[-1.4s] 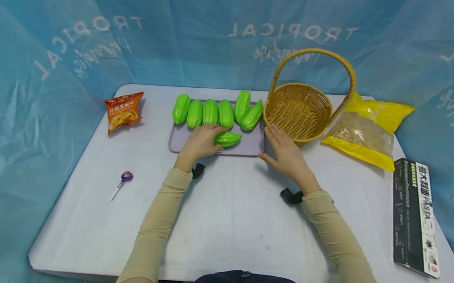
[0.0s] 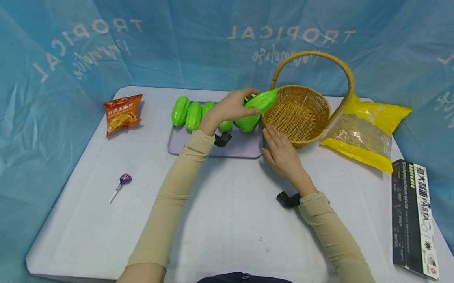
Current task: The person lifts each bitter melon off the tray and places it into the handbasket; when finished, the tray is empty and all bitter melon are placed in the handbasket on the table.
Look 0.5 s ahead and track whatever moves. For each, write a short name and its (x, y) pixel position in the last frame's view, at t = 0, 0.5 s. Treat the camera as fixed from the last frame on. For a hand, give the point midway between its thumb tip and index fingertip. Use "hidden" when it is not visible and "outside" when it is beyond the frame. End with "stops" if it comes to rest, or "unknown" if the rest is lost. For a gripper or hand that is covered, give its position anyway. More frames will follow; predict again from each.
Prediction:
green bitter melon: (259, 104) (282, 99)
left hand: (255, 103) (279, 95)

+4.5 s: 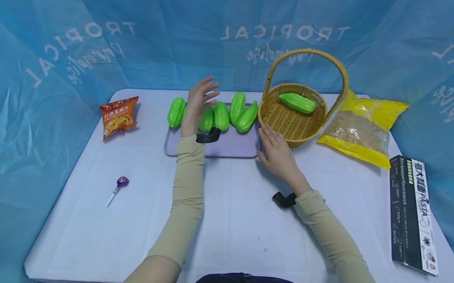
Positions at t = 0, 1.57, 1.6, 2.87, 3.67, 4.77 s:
green bitter melon: (177, 112) (176, 112) (176, 112) (183, 94) (246, 91) (294, 99)
left hand: (207, 80) (170, 103) (170, 103) (175, 84) (243, 80) (290, 83)

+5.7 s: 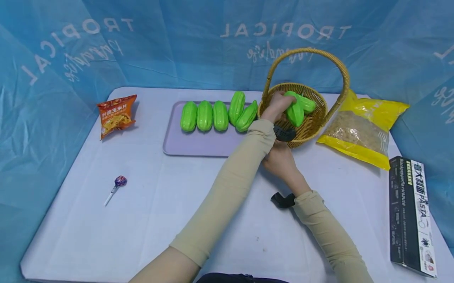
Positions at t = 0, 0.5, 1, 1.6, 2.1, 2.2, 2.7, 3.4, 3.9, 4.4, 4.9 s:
green bitter melon: (294, 109) (300, 121) (306, 125) stops
left hand: (285, 96) (292, 106) (301, 106) (308, 89) (308, 78) (305, 77) (288, 76) (262, 75) (240, 80) (219, 82) (197, 87)
right hand: (260, 152) (259, 153) (259, 151) (256, 143) (256, 144) (255, 144) (255, 143) stops

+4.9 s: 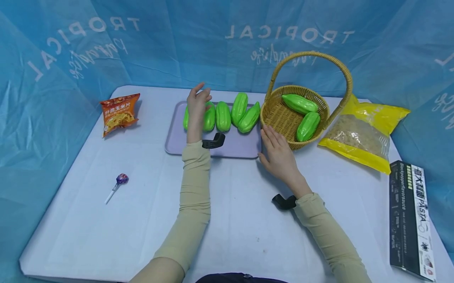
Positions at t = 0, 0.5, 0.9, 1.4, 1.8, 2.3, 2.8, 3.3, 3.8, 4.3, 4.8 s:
green bitter melon: (189, 116) (189, 116) (189, 116) (188, 116) (188, 116) (189, 109) (203, 94) (236, 90) (274, 97) (290, 91) (294, 100)
left hand: (201, 87) (185, 91) (180, 94) (182, 103) (184, 107) (184, 99) (196, 86) (231, 83) (269, 85) (288, 77) (294, 87)

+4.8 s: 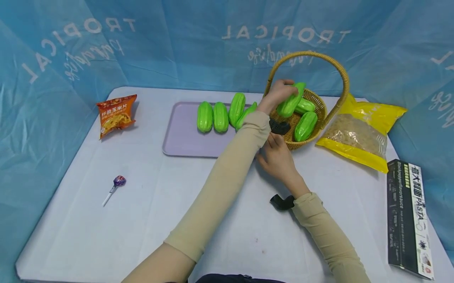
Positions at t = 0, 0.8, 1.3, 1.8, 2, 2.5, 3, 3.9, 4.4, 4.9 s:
green bitter melon: (291, 100) (289, 112) (291, 120) (288, 125) stops
left hand: (291, 87) (288, 102) (289, 106) (291, 100) (297, 92) (302, 80) (286, 78) (247, 73) (218, 81) (201, 87)

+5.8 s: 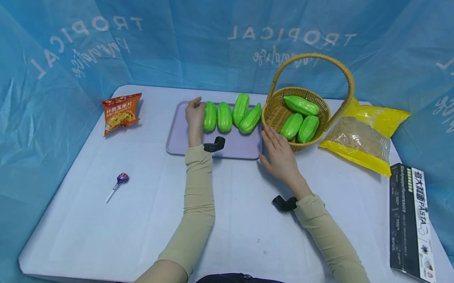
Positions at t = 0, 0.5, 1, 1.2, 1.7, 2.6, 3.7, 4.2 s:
green bitter melon: (209, 116) (209, 117) (209, 116) (208, 111) (214, 98) (271, 94) (290, 99) (288, 111)
left hand: (198, 101) (204, 107) (203, 107) (201, 103) (206, 90) (264, 83) (281, 93) (282, 102)

